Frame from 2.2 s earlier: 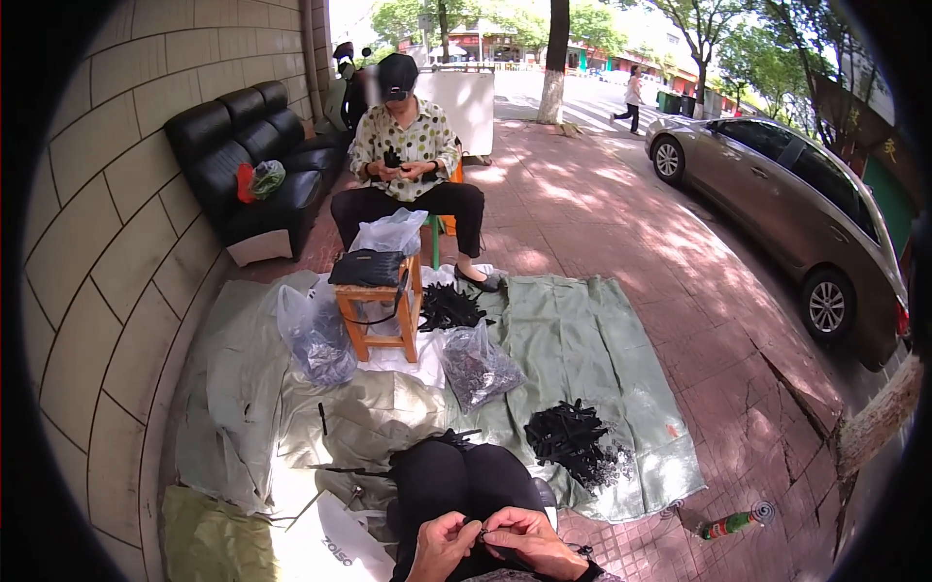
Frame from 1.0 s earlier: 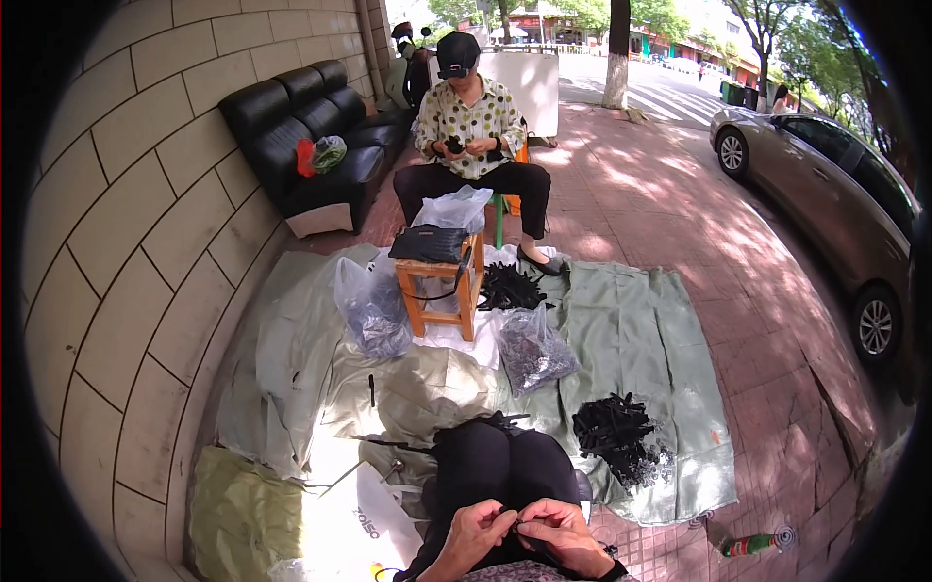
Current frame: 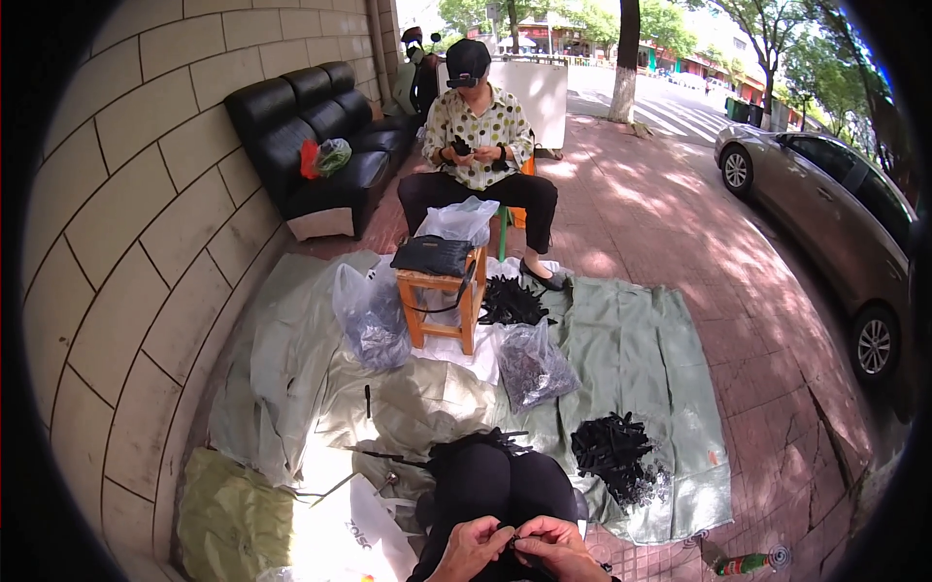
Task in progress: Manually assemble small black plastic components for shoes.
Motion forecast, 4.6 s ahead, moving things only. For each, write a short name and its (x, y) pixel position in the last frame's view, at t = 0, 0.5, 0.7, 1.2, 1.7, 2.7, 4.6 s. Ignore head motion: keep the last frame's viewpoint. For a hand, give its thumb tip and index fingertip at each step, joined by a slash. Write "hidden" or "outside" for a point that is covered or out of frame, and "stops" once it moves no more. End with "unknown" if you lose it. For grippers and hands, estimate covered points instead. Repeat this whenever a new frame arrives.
black strap with metal buckle: (514, 541) (513, 540) (514, 537) (512, 534) (515, 542) (562, 562) (563, 565)
left hand: (510, 527)/(501, 542) (509, 527)/(501, 541) (509, 524)/(501, 538) (509, 522)/(500, 534) (512, 529)/(503, 540) (553, 537)/(549, 551) (561, 538)/(547, 550)
right hand: (523, 543)/(524, 540) (522, 542)/(523, 538) (521, 539)/(523, 536) (522, 536)/(522, 531) (524, 543)/(523, 538) (563, 568)/(569, 558) (563, 572)/(569, 561)

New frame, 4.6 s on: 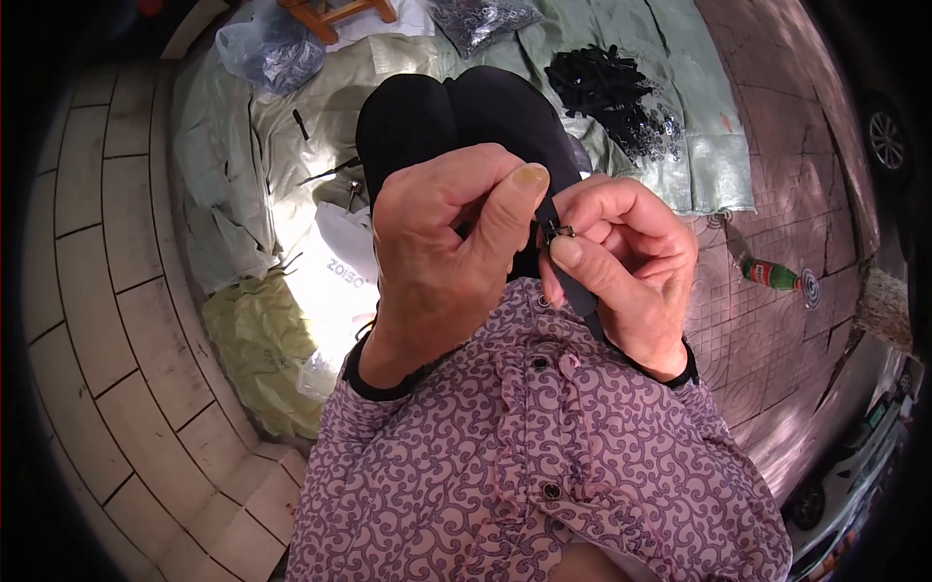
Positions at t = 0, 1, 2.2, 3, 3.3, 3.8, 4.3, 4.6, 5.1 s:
black strap with metal buckle: (559, 233) (576, 241) (577, 213) (570, 188) (574, 196) (565, 200) (563, 212) stops
left hand: (537, 166)/(520, 203) (555, 151)/(549, 206) (545, 146)/(534, 192) (515, 136)/(519, 183) (514, 141)/(523, 171) (504, 136)/(527, 174) (508, 135)/(529, 177) (512, 126)/(525, 174) (526, 130)/(523, 190)
right hand: (564, 250)/(569, 223) (576, 259)/(593, 231) (555, 241)/(588, 199) (549, 212)/(573, 170) (543, 214)/(576, 175) (543, 219)/(576, 186) (543, 234)/(576, 196) (550, 245)/(577, 197) (575, 230)/(584, 199)

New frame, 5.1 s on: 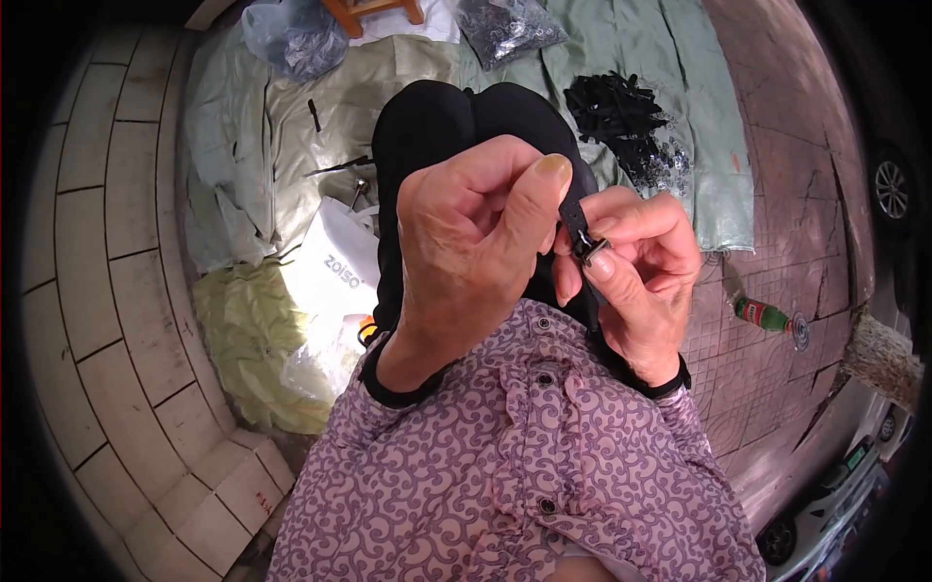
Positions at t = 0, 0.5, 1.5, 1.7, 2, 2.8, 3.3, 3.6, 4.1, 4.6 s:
black strap with metal buckle: (587, 249) (584, 244) (579, 235) (577, 233) (571, 243) (570, 253) (559, 274) (560, 276) (578, 275) (585, 278)
left hand: (562, 160)/(549, 217) (562, 181)/(553, 215) (562, 182)/(541, 211) (557, 192)/(533, 217) (560, 208)/(535, 221) (550, 248)/(532, 254) (538, 242)/(524, 248) (535, 236)/(520, 256) (555, 217)/(552, 245) (573, 251)/(554, 263)
right hand: (592, 261)/(605, 233) (586, 250)/(601, 230) (582, 247)/(595, 229) (582, 249)/(594, 232) (582, 245)/(591, 234) (580, 253)/(582, 239) (572, 282)/(567, 255) (568, 284)/(572, 257) (580, 284)/(595, 258) (588, 293)/(598, 266)

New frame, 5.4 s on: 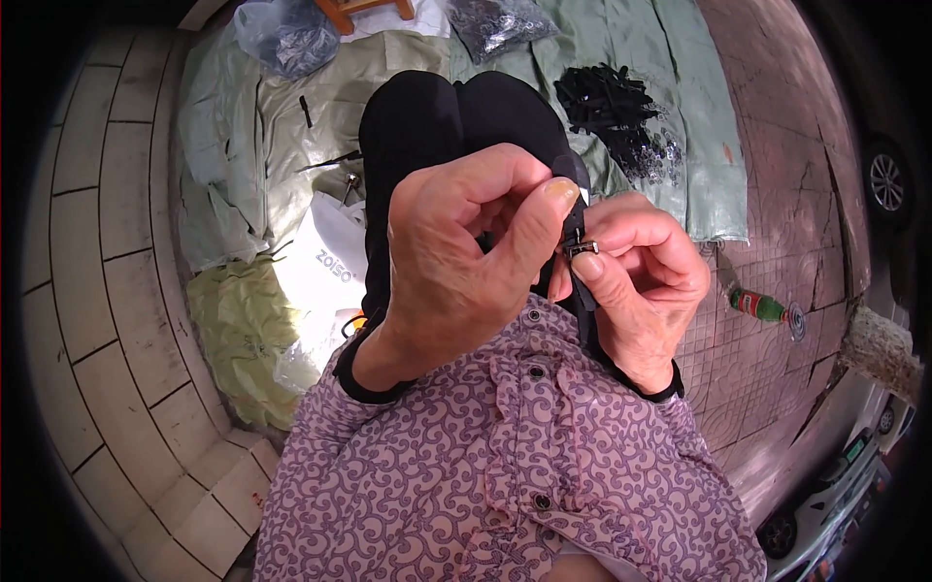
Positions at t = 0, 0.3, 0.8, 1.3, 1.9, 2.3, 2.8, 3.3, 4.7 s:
black strap with metal buckle: (581, 249) (586, 247) (592, 248) (583, 245) (508, 254) (507, 227) (494, 248) (486, 231) (515, 246)
left hand: (565, 189)/(567, 206) (573, 181)/(574, 199) (577, 187)/(571, 207) (575, 195)/(554, 216) (497, 221)/(481, 235) (510, 226)/(489, 237) (504, 255)/(473, 263) (468, 207)/(449, 224) (515, 244)/(482, 250)
right hand: (582, 262)/(599, 239) (584, 263)/(604, 236) (588, 266)/(608, 237) (586, 265)/(596, 238) (527, 254)/(522, 241) (525, 231)/(517, 227) (512, 250)/(499, 237) (523, 277)/(487, 206) (509, 230)/(506, 233)

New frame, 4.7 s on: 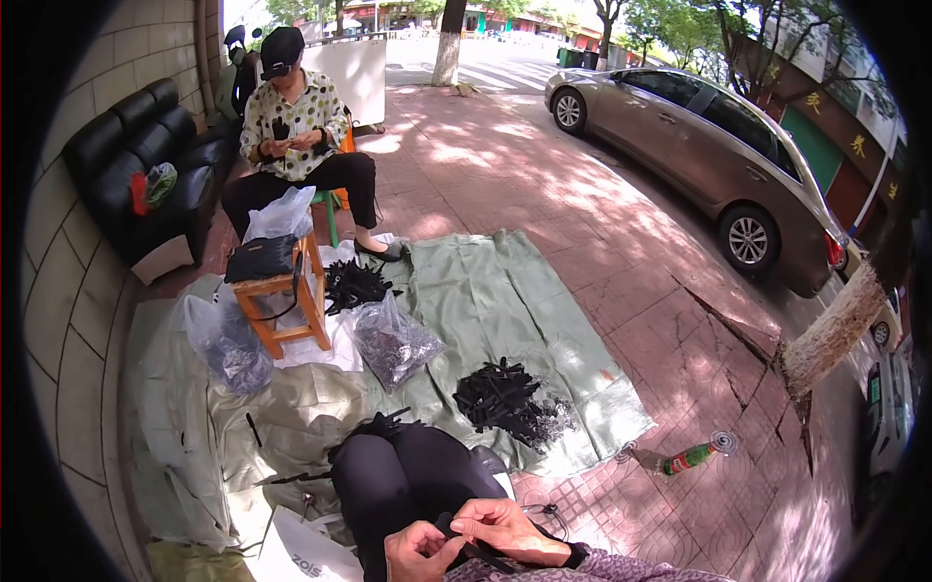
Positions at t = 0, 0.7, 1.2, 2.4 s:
black strap with metal buckle: (463, 538) (450, 530) (443, 525) (440, 531)
left hand: (463, 538)/(444, 546) (451, 534)/(435, 538) (447, 528)/(435, 532) (440, 534)/(431, 544)
right hand: (456, 530)/(454, 532) (460, 544)/(451, 531) (455, 543)/(439, 522) (454, 551)/(438, 521)

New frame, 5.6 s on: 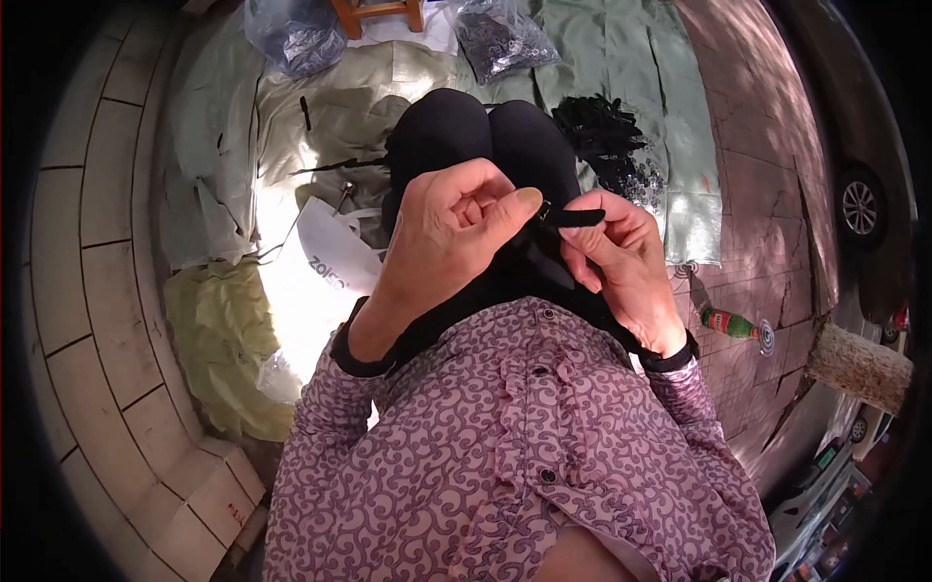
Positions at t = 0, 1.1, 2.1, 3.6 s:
black strap with metal buckle: (548, 212) (534, 336) (580, 225) (533, 333)
left hand: (525, 194)/(513, 210) (504, 319)/(491, 342) (559, 231)/(564, 226) (526, 337)/(521, 344)
right hand: (569, 224)/(566, 225) (555, 342)/(553, 347) (579, 238)/(571, 236) (537, 346)/(534, 327)

